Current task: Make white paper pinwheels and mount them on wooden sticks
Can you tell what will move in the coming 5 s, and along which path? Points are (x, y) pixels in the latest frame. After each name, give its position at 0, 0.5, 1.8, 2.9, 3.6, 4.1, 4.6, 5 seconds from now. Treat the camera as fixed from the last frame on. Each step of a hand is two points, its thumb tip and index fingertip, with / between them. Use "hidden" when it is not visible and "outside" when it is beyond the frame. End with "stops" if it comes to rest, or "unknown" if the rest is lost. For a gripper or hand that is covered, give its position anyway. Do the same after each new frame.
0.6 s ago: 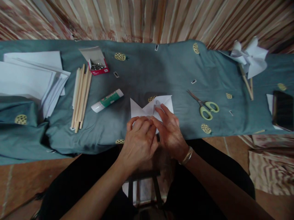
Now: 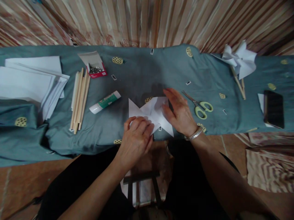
white paper pinwheel without a stick: (151, 116) (148, 117) (150, 116) (145, 117) stops
left hand: (152, 134)/(155, 126) (133, 126)/(142, 118) (148, 139)/(152, 136) (149, 142)/(151, 138) stops
right hand: (166, 107)/(162, 93) (169, 111)/(165, 109) (174, 122)/(166, 112) (154, 119)/(149, 121) stops

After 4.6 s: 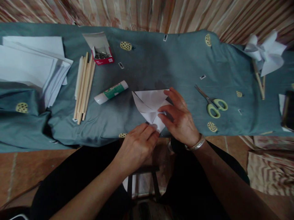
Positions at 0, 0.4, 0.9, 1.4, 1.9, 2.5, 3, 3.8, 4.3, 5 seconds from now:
left hand: (156, 138)/(159, 135) (157, 138)/(159, 135) (157, 138)/(158, 136) (139, 127)/(141, 116) (143, 122)/(150, 116) (148, 115)/(151, 109) (147, 115)/(149, 111) stops
right hand: (162, 114)/(158, 114) (162, 114)/(157, 115) (163, 114)/(159, 115) (167, 123)/(165, 122) (168, 117)/(166, 119) (166, 118)/(165, 120) (166, 118)/(164, 120) (166, 118)/(164, 120) (165, 117)/(164, 118) (163, 114)/(161, 116)

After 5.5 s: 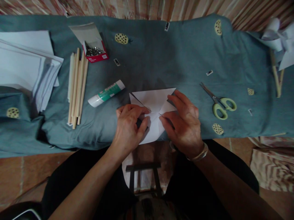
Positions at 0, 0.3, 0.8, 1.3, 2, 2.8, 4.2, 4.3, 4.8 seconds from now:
left hand: (147, 118)/(150, 114) (148, 118)/(149, 114) (147, 118)/(150, 114) (147, 118)/(150, 114) (147, 118)/(150, 115) (147, 119)/(150, 115) (155, 108)/(155, 109) (158, 110)/(157, 111) (159, 113)/(160, 113)
right hand: (163, 117)/(161, 120) (162, 117)/(164, 119) (162, 118)/(162, 119) (161, 118)/(161, 117) (162, 119)/(159, 118) (161, 120)/(157, 119) (165, 122)/(156, 118) (165, 122)/(155, 118) (166, 122)/(157, 118)

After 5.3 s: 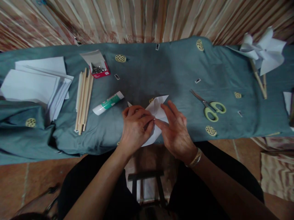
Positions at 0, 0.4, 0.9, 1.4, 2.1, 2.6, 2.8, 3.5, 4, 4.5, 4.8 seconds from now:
left hand: (154, 120)/(156, 120) (154, 121)/(156, 120) (154, 121)/(156, 121) (153, 123)/(156, 120) (153, 118)/(156, 117) (151, 117)/(153, 114) (151, 116)/(153, 114) (152, 117)/(153, 118) stops

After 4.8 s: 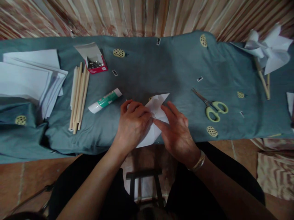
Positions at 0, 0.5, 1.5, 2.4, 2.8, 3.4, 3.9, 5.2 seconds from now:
left hand: (152, 116)/(153, 119) (153, 118)/(154, 119) (154, 115)/(152, 118) (153, 116)/(151, 117) (154, 114)/(152, 116) (153, 124)/(155, 121) stops
right hand: (162, 128)/(153, 123) (163, 128)/(154, 124) (163, 128)/(153, 124) (163, 127)/(154, 123) (160, 126)/(154, 124) (162, 127)/(153, 123) (164, 128)/(154, 121) (158, 128)/(147, 121)

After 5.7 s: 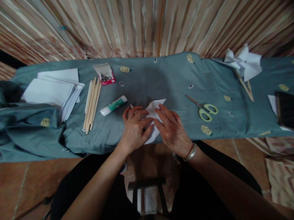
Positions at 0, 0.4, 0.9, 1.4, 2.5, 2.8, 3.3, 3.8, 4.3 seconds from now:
white paper pinwheel without a stick: (153, 118) (153, 118) (153, 117) (150, 119) (149, 117) (150, 118) (150, 120) (145, 120) (145, 117)
left hand: (152, 124)/(154, 121) (153, 123)/(154, 118) (153, 122)/(154, 119) (144, 113)/(144, 106) (134, 124)/(134, 120) (138, 121)/(143, 121) (141, 119)/(147, 117) (146, 125)/(144, 112) (153, 125)/(144, 109)
right hand: (159, 126)/(151, 122) (159, 126)/(150, 122) (158, 124)/(151, 122) (157, 124)/(149, 124) (156, 122)/(150, 122) (155, 121)/(153, 122) (154, 124)/(150, 123) (145, 141)/(146, 122) (148, 135)/(149, 116)

